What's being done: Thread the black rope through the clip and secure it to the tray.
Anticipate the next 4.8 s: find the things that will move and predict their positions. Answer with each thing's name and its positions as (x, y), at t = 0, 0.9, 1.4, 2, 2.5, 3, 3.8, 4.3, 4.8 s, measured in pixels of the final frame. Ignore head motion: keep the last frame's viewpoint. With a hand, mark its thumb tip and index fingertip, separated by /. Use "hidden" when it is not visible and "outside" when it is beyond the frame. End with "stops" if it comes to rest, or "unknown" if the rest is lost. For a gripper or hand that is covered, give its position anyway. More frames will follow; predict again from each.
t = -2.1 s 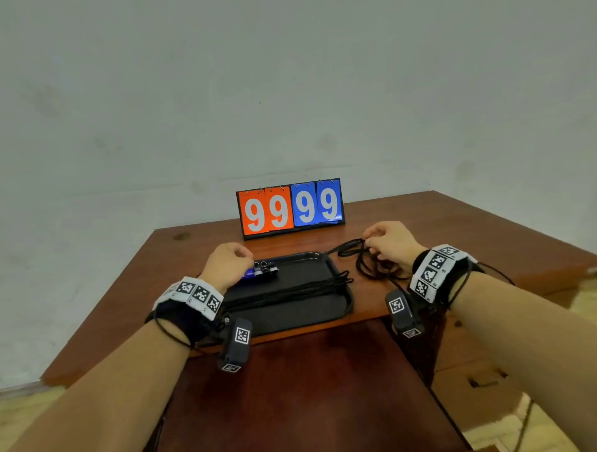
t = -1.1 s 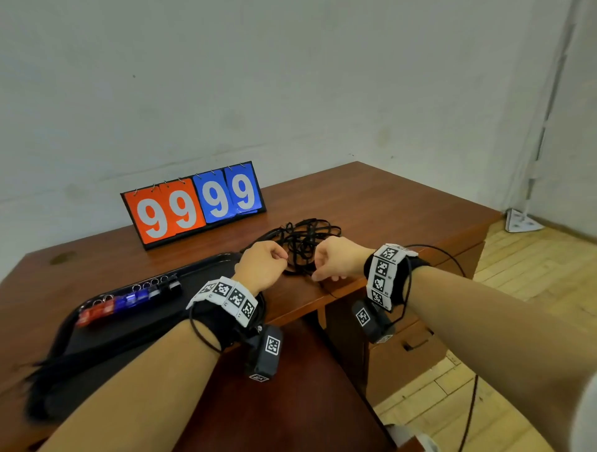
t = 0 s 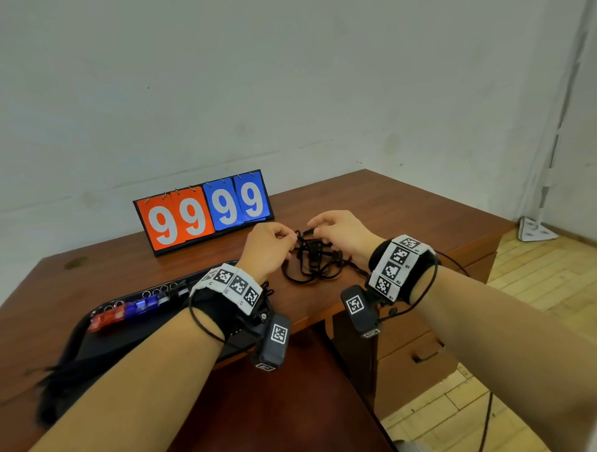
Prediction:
black rope: (304, 233) (274, 212) (266, 208) (268, 225) (263, 236) (216, 262) (165, 273) (130, 255) (135, 292)
left hand: (293, 233)/(298, 236) (219, 210)/(224, 208) (184, 216)/(190, 214) (171, 219)/(176, 215) (165, 220)/(170, 217) (183, 211)/(188, 209) (109, 229)/(110, 223) (42, 265)/(39, 259) (11, 330)/(12, 329)
right hand: (318, 229)/(310, 224) (318, 210)/(312, 209) (335, 201)/(328, 200) (340, 226)/(335, 223) (358, 240)/(357, 249) (330, 242)/(333, 221) (195, 260)/(196, 245) (172, 256)/(175, 264) (225, 257)/(220, 263)

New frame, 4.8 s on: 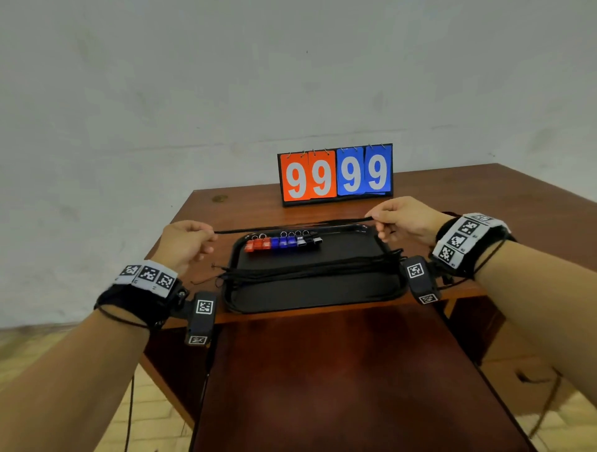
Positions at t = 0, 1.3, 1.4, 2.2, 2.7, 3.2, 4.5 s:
black rope: (297, 226) (315, 268) (316, 268) hidden hidden hidden hidden
black rope: hidden hidden hidden hidden hidden (481, 201) (479, 155)
left hand: (209, 231)/(212, 231) (238, 259)/(236, 259) (250, 253)/(248, 253) (418, 229)/(420, 231) (452, 241)/(456, 241) (454, 226)/(456, 226) (440, 200)/(449, 206)
right hand: (374, 215)/(365, 219) (395, 250)/(399, 250) (401, 243)/(403, 245) (503, 239)/(496, 231) (482, 251)/(482, 248) (490, 207)/(485, 210) (512, 147)/(500, 142)

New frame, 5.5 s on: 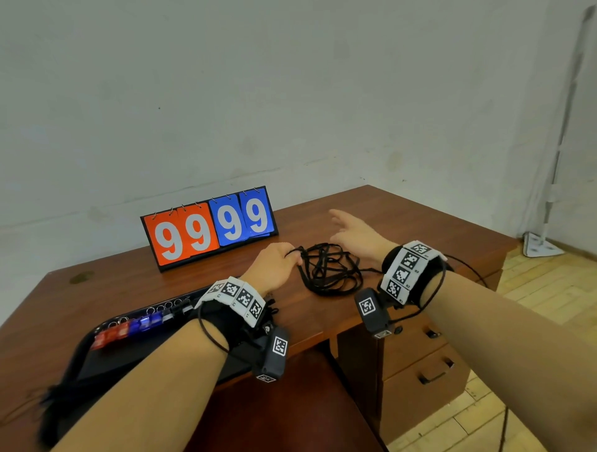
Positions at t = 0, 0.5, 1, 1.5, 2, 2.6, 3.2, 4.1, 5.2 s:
black rope: (306, 255) (295, 265) (249, 259) (170, 293) (155, 322) (173, 349) (173, 349) hidden hidden
left hand: (298, 250)/(302, 265) (290, 263)/(289, 266) (219, 259)/(225, 261) (74, 314)/(91, 312) (21, 356)/(35, 358) (54, 376)/(60, 378) (52, 385)/(58, 388) (218, 298)/(220, 286) (309, 262)/(315, 260)
right hand: (334, 238)/(330, 208) (287, 256)/(285, 257) (265, 251)/(262, 254) (227, 275)/(225, 281) (251, 291)/(251, 298) (263, 303)/(261, 306) (265, 303)/(259, 306) (328, 264)/(317, 260) (355, 269)/(359, 272)

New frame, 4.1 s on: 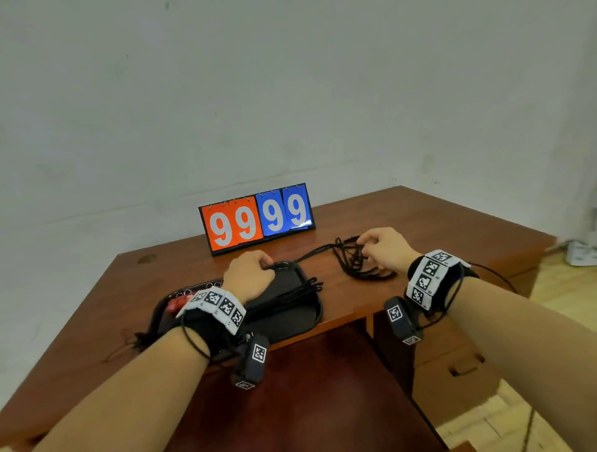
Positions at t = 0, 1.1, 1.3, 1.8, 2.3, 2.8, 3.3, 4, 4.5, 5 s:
black rope: hidden hidden (378, 233) (362, 213) (356, 218) (349, 226) (349, 203) (347, 210) (311, 262) (282, 260)
left hand: (273, 272)/(275, 263) (350, 248)/(355, 247) (349, 245)/(352, 240) (345, 226)/(340, 210) (349, 225)/(352, 225) (338, 221)/(343, 218) (329, 210)/(326, 201) (319, 228)/(326, 233) (305, 240)/(309, 232) (247, 241)/(250, 235)
right hand: (369, 248)/(358, 245) (391, 258)/(395, 261) (386, 239)/(389, 242) (365, 211)/(364, 210) (366, 222)/(363, 221) (353, 239)/(349, 232) (360, 208)/(355, 216) (376, 183)/(371, 189) (323, 219)/(317, 216) (277, 252)/(270, 253)

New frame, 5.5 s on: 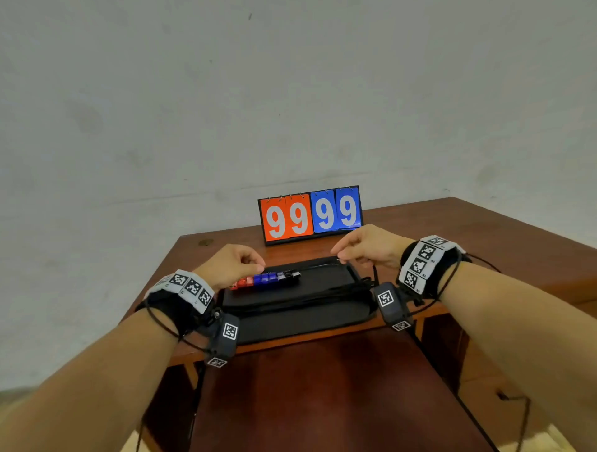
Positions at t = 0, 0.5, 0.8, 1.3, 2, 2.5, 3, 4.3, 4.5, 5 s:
black rope: (306, 261) (294, 290) (295, 296) (296, 297) hidden hidden hidden hidden hidden hidden
black rope: hidden hidden hidden hidden (427, 284) (427, 284) (430, 284) (417, 229) (413, 226) (393, 209)
tangled bunch of black ropes: (414, 256) (414, 256) (414, 256) (414, 256) (414, 256) (414, 256) (414, 256) (421, 263) (423, 268) (433, 257)
left hand: (263, 268)/(264, 267) (231, 293)/(233, 296) (229, 297)/(234, 298) (229, 304)/(233, 305) (324, 262)/(327, 258) (400, 269)/(405, 267) (420, 287)/(418, 280) (398, 225)/(401, 225) (385, 215)/(390, 215) (347, 202)/(350, 201)
right hand: (341, 255)/(334, 253) (358, 273)/(353, 273) (360, 279)/(358, 277) (358, 283)/(357, 281) (420, 256)/(422, 237) (453, 278)/(447, 266) (442, 293)/(439, 270) (430, 232)/(425, 237) (429, 236)/(427, 240) (431, 212)/(431, 221)

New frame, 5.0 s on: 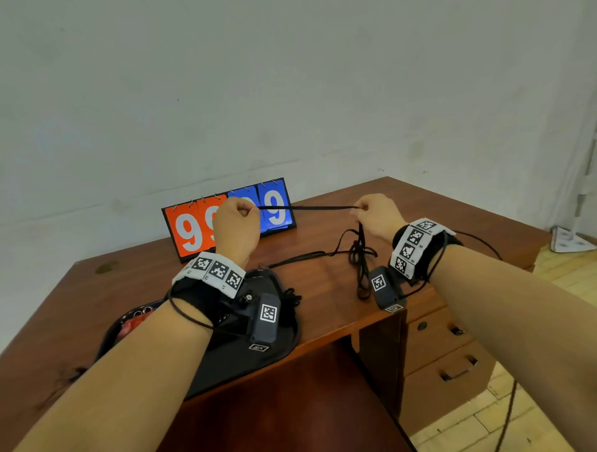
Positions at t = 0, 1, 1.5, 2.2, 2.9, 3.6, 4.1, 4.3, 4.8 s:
black rope: (312, 208) (310, 226) (300, 234) (303, 224) (285, 228) (241, 211) (205, 260) (188, 283) (197, 335)
tangled bunch of black ropes: (360, 259) (331, 251) (319, 265) (337, 256) (296, 295) stops
left hand: (252, 208)/(256, 207) (250, 220)/(248, 214) (291, 222)/(296, 229) (263, 219)/(271, 229) (268, 219)/(276, 230) (214, 224)/(218, 235) (113, 288)/(119, 297) (80, 314)/(96, 320) (95, 350)/(89, 358)
right hand: (354, 207)/(355, 217) (315, 214)/(313, 220) (298, 232)/(307, 241) (334, 228)/(330, 229) (334, 236)/(333, 225) (284, 204)/(279, 205) (281, 237)/(281, 237) (271, 257)/(274, 261) (284, 294)/(284, 296)

